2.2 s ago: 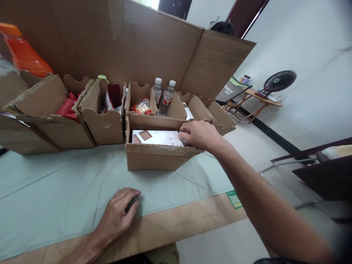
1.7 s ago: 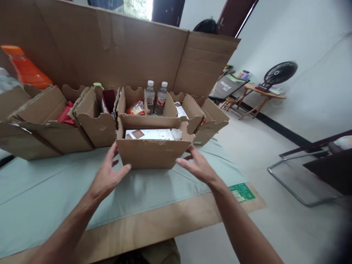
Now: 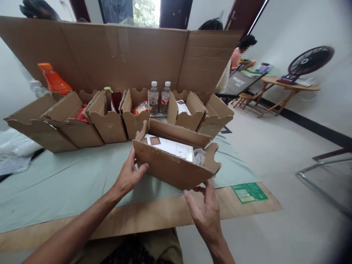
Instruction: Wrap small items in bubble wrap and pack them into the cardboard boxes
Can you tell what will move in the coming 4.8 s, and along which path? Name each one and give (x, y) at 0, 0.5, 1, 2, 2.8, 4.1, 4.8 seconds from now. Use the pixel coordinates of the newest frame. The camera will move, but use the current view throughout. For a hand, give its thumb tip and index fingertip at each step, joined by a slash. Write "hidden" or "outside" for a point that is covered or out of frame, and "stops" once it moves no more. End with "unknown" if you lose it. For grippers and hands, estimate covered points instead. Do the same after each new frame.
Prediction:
cardboard box holding a white carton: (174, 156) (180, 151) (178, 141) (179, 139) (169, 119) (159, 108) (159, 108)
cardboard box holding a snack bag: (136, 110) (136, 110) (136, 110) (136, 110) (136, 110) (150, 166) (136, 135)
left hand: (148, 162)/(144, 145) (154, 163)/(142, 146) (165, 173)/(159, 150) (159, 169)/(157, 149) (154, 168)/(155, 153) (128, 179)/(124, 161) (120, 171)/(113, 157)
right hand: (188, 188)/(199, 173) (196, 165)/(198, 154) (183, 166)/(185, 163) (176, 166)/(181, 167) (167, 136)/(170, 143) (176, 194)/(181, 187) (162, 162)/(162, 161)

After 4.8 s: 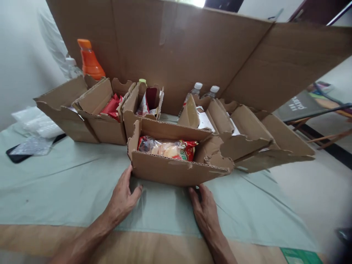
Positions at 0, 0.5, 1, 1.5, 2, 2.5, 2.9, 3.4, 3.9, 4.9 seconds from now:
long bubble wrap sheet: (34, 145) (34, 145) (29, 144) (27, 149) (123, 200) (136, 199) (140, 206) (142, 221) (132, 206) (139, 200)
left hand: (139, 185)/(133, 164) (129, 181)/(125, 157) (50, 137)/(52, 130) outside outside/(135, 246) (118, 196)/(114, 178) (112, 202)/(108, 195) (100, 228)/(107, 216) (77, 190)/(86, 164) (113, 195)/(119, 187)

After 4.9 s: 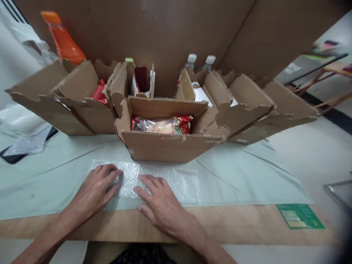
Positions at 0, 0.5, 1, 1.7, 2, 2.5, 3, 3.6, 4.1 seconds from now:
long bubble wrap sheet: (144, 183) (147, 184) (144, 186) (104, 191) (106, 172) (96, 176) (97, 182) (101, 183) (104, 188)
left hand: (116, 181)/(122, 174) (96, 175)/(92, 165) (90, 180)/(88, 180) outside/(105, 209) (99, 188)/(95, 167) (96, 205)/(83, 183) (95, 205)/(100, 193) (91, 198)/(96, 188) (91, 193)/(92, 181)
right hand: (139, 204)/(135, 190) (207, 182)/(204, 173) (195, 180)/(193, 177) (134, 222)/(127, 216) (117, 192)/(115, 168) (125, 195)/(113, 197) (120, 204)/(109, 202) (118, 199)/(110, 194) (115, 197)/(109, 188)

